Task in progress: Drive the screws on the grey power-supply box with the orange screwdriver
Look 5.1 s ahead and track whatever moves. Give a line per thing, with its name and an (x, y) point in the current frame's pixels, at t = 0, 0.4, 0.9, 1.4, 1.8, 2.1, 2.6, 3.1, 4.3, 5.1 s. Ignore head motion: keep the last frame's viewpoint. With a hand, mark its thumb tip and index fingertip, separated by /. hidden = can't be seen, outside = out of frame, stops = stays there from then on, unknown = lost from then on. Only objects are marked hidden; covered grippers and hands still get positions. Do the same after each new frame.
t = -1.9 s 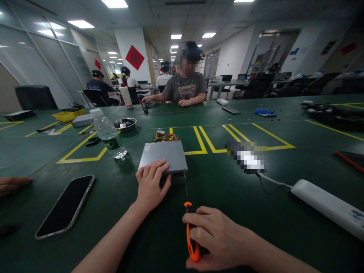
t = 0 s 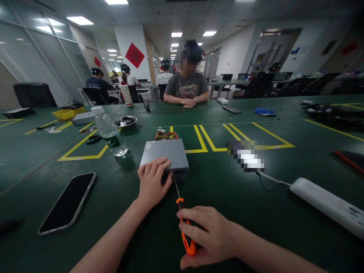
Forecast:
right hand: (183, 268)/(180, 229) (179, 265)/(180, 237) (178, 267)/(179, 238) (176, 265)/(179, 240) (175, 265)/(171, 238) (180, 268)/(175, 237) (176, 267)/(176, 237) (182, 272)/(178, 238) (177, 260)/(170, 233) (178, 264)/(173, 231)

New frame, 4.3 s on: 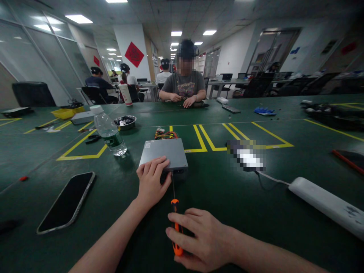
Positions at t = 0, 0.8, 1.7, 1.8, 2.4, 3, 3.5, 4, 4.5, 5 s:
orange and black screwdriver: (175, 209) (176, 209) (195, 208) (195, 206) (196, 203) (192, 207) (192, 204) (190, 207) (189, 207) (186, 209)
right hand: (176, 259)/(168, 232) (177, 263)/(172, 230) (202, 255)/(195, 230) (202, 252)/(194, 228) (206, 249)/(197, 221) (196, 263)/(189, 230) (198, 262)/(188, 230) (189, 263)/(184, 232) (188, 260)/(183, 234) (187, 255)/(184, 237)

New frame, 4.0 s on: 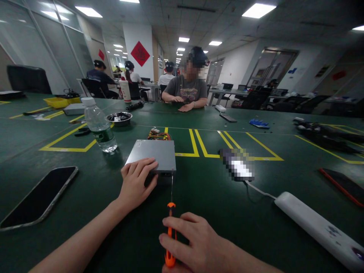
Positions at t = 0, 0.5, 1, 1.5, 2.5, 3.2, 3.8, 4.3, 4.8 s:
orange and black screwdriver: (172, 213) (170, 214) (166, 215) (169, 214) (160, 217) (159, 213) (158, 212) (154, 209) (155, 209)
right hand: outside/(160, 240) (160, 272)/(159, 243) (158, 267)/(159, 246) (160, 267)/(165, 245) (159, 272)/(158, 248) (157, 263)/(156, 242) (160, 254)/(154, 239) (160, 244)/(151, 235) (156, 243)/(146, 230)

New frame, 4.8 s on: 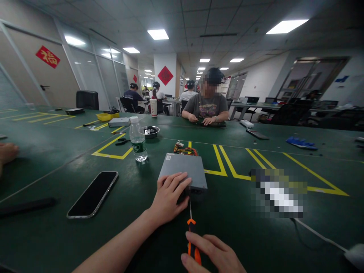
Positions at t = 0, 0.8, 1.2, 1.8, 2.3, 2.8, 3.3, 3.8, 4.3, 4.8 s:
right hand: (196, 267)/(185, 250) outside/(185, 256) outside/(187, 258) outside/(190, 257) outside/(189, 259) outside/(187, 264) outside/(184, 261) outside/(183, 261) outside/(181, 261) outside/(183, 265)

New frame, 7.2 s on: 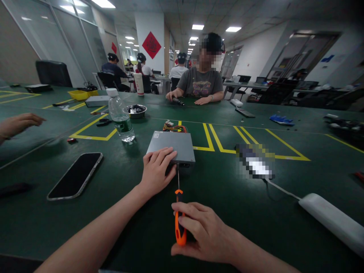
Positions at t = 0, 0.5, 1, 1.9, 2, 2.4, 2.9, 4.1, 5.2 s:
orange and black screwdriver: (179, 200) (179, 201) (180, 199) (179, 200) (177, 200) (178, 199) (179, 199) (180, 200) (199, 200)
right hand: (175, 253)/(176, 224) (173, 251)/(171, 224) (177, 249)/(170, 227) (179, 252)/(170, 224) (176, 252)/(170, 225) (177, 246)/(170, 226) (174, 247)/(169, 227) (176, 254)/(176, 224) (203, 237)/(194, 222)

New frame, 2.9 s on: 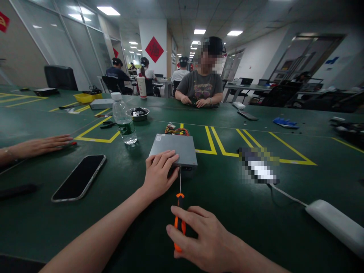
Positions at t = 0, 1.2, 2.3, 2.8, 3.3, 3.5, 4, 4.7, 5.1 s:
orange and black screwdriver: (180, 203) (182, 204) (201, 204) stops
right hand: (175, 253)/(171, 232) (178, 260)/(177, 229) (205, 243)/(196, 227) (204, 241)/(195, 226) (204, 242)/(195, 225) (204, 241)/(195, 225) (204, 242)/(195, 226) (207, 239)/(197, 226) (200, 238)/(194, 225)

